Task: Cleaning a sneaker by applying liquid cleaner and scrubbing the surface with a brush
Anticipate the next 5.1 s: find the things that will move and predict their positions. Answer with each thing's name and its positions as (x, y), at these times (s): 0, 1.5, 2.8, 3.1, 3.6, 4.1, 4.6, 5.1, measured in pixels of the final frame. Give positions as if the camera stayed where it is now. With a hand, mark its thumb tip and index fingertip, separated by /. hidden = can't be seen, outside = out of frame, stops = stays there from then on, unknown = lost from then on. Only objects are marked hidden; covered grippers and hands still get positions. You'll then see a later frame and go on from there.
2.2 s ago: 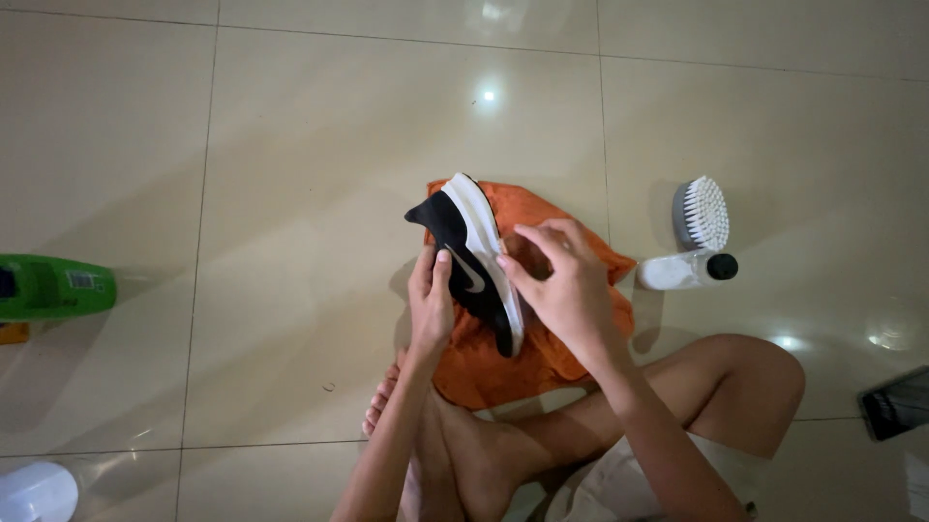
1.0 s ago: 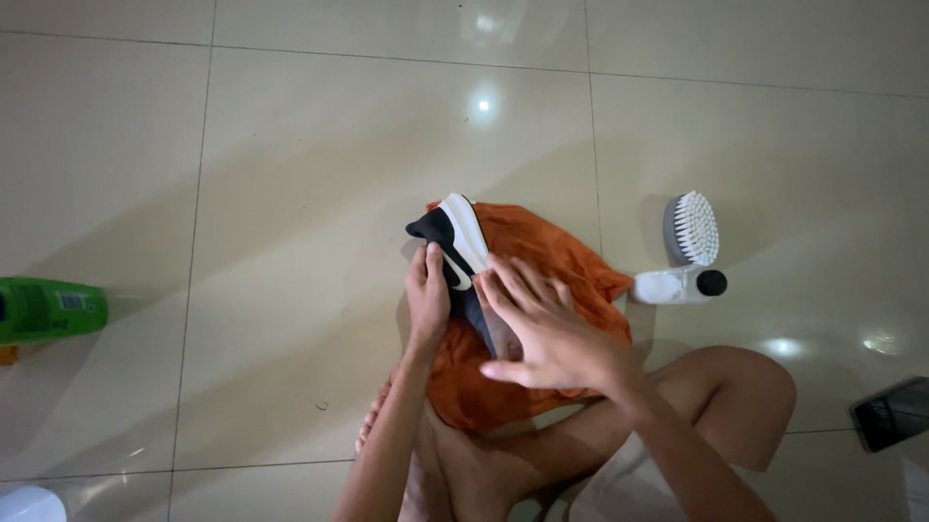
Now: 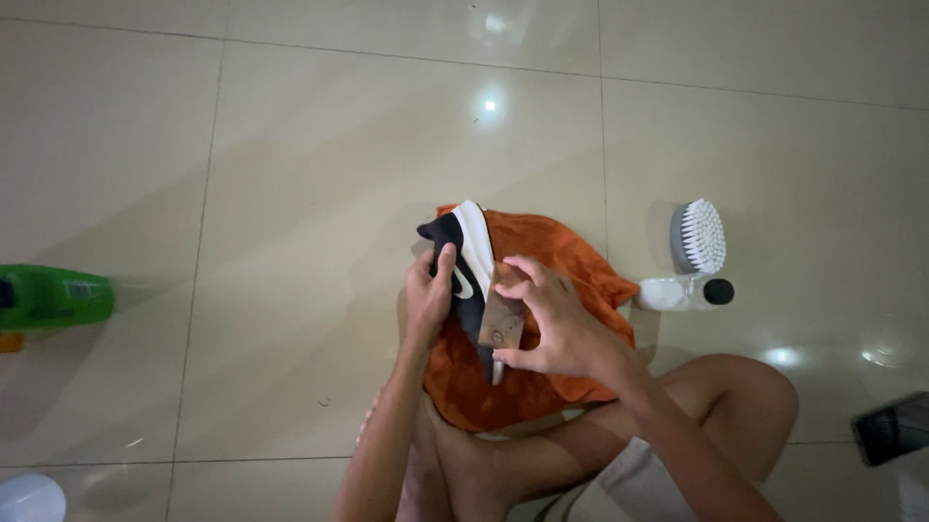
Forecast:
black sneaker with white sole: (467, 281) (488, 311) (484, 310) (481, 311) (483, 308) (479, 310) stops
wooden shoe brush: (504, 306) (528, 343) (525, 335) (519, 346) (524, 332) (516, 337) (513, 350) (512, 344)
left hand: (447, 246)/(450, 275) (503, 261)/(478, 280) (490, 283)/(459, 248) (485, 281)/(459, 247) (493, 295)/(445, 256) (484, 293)/(444, 255) (483, 296)/(452, 259) (478, 291)/(451, 261)
right hand: (497, 364)/(500, 293) (515, 400)/(516, 322) (511, 391)/(515, 317) (505, 403)/(508, 328) (509, 384)/(514, 317) (504, 390)/(504, 323) (503, 403)/(500, 338) (497, 401)/(500, 335)

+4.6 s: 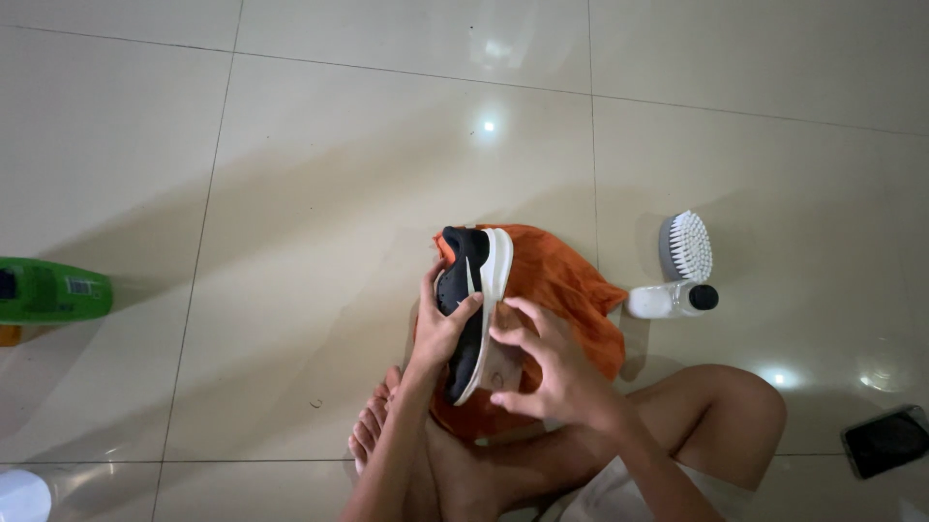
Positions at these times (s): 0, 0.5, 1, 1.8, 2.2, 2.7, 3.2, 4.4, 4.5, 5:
wooden shoe brush: (505, 348) (504, 341) (511, 331) (504, 346) (503, 317) (503, 298) (505, 334) stops
right hand: (494, 400)/(492, 336) (487, 397)/(491, 332) (497, 380)/(501, 316) (490, 402)/(488, 338) (491, 370)/(488, 310) (488, 348)/(492, 290) (486, 388)/(488, 325) stops

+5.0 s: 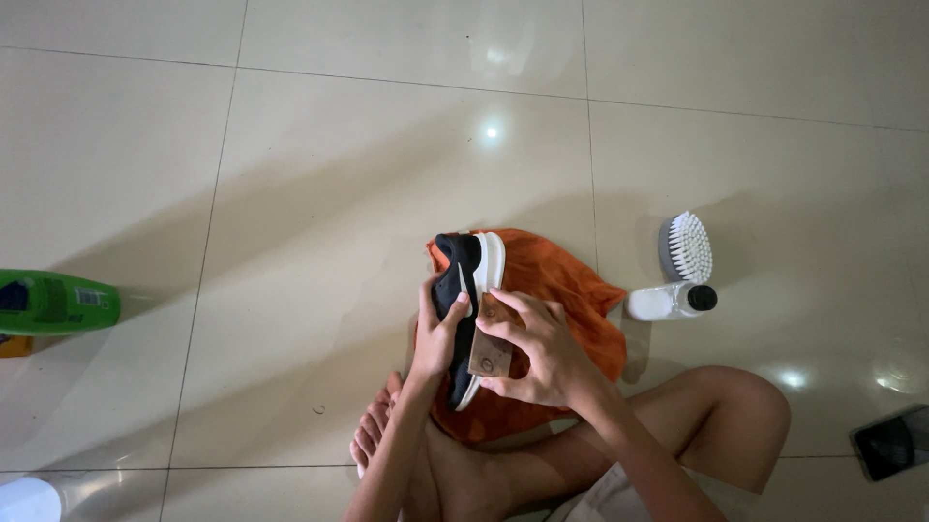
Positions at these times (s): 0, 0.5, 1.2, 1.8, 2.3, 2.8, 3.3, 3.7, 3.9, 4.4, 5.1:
wooden shoe brush: (495, 335) (490, 366) (482, 387) (484, 376) (482, 373) (488, 361) (486, 366) (495, 352) (480, 387) (479, 393) (486, 367)
right hand: (481, 386)/(479, 326) (479, 416)/(475, 356) (472, 442)/(466, 379) (467, 429)/(468, 368) (469, 429)/(466, 369) (475, 415)/(474, 348) (471, 421)/(473, 353) (480, 403)/(483, 336) (471, 440)/(468, 378) (467, 448)/(465, 387) (473, 420)/(474, 361)

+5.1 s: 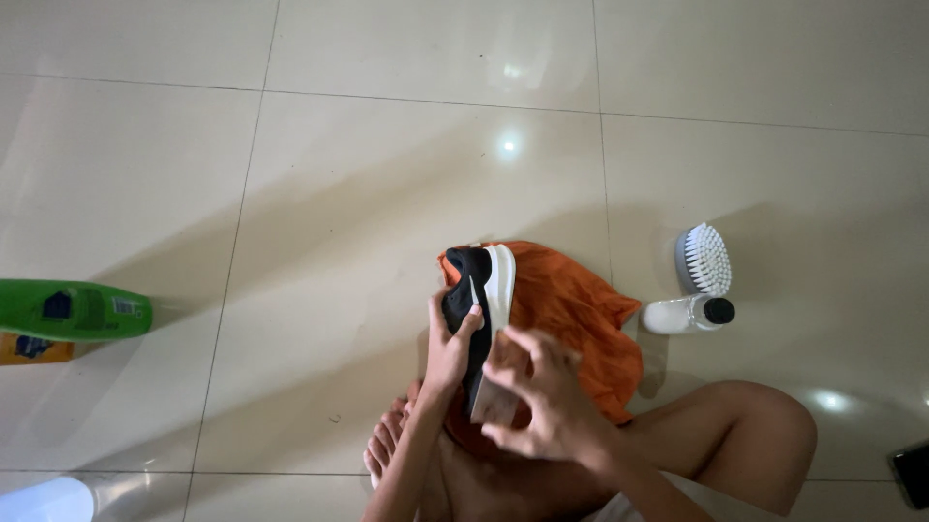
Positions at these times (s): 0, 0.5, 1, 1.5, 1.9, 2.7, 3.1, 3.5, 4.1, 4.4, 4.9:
wooden shoe brush: (499, 378) (499, 386) (495, 391) (495, 390) (506, 346) (499, 343) (499, 348) (498, 388) (504, 360) (514, 366) (504, 363)
right hand: (486, 431)/(487, 371) (486, 443)/(480, 380) (484, 448)/(477, 390) (484, 446)/(477, 383) (491, 399)/(491, 342) (485, 391)/(486, 336) (491, 396)/(482, 339) (490, 439)/(480, 378) (493, 408)/(485, 351) (502, 415)/(491, 354) (494, 410)/(487, 356)

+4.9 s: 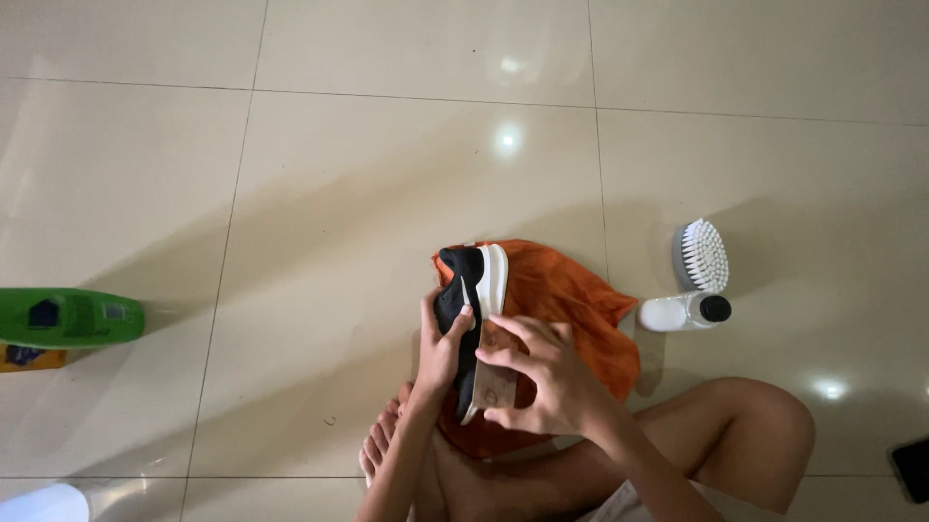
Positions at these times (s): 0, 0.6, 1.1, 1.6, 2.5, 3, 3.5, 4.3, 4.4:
wooden shoe brush: (496, 365) (489, 347) (488, 371) (487, 396) (513, 379) (501, 394) (492, 383) (506, 371) (509, 353)
left hand: (466, 310)/(451, 293) (466, 309)/(452, 294) (467, 310)/(450, 293) (467, 311)/(451, 293) (488, 326)/(462, 297) (480, 324)/(465, 300) (470, 315)/(460, 295) stops
right hand: (486, 413)/(479, 358) (481, 395)/(473, 335) (481, 424)/(471, 361) (481, 454)/(468, 394) (499, 428)/(498, 372) (489, 451)/(483, 389) (478, 434)/(475, 379) (489, 425)/(490, 366) (491, 403)/(494, 345)

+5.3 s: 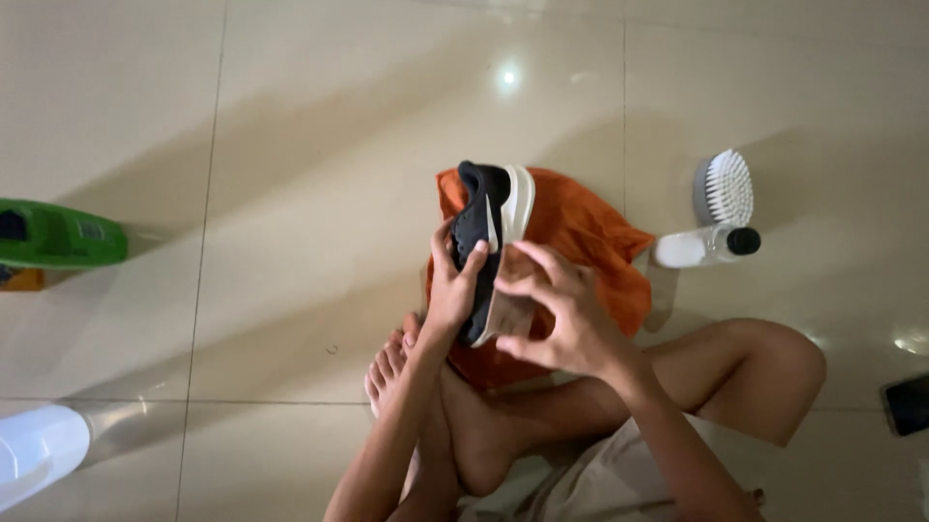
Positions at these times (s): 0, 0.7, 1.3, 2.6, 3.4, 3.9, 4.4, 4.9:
wooden shoe brush: (514, 293) (521, 304) (533, 284) (516, 312) (525, 280) (521, 287) (516, 292) (518, 301)
right hand: (497, 346)/(496, 287) (503, 355)/(503, 298) (516, 334)/(517, 279) (495, 358)/(497, 309) (505, 325)/(512, 275) (501, 333)/(506, 281) (495, 340)/(497, 287) (497, 347)/(501, 297)

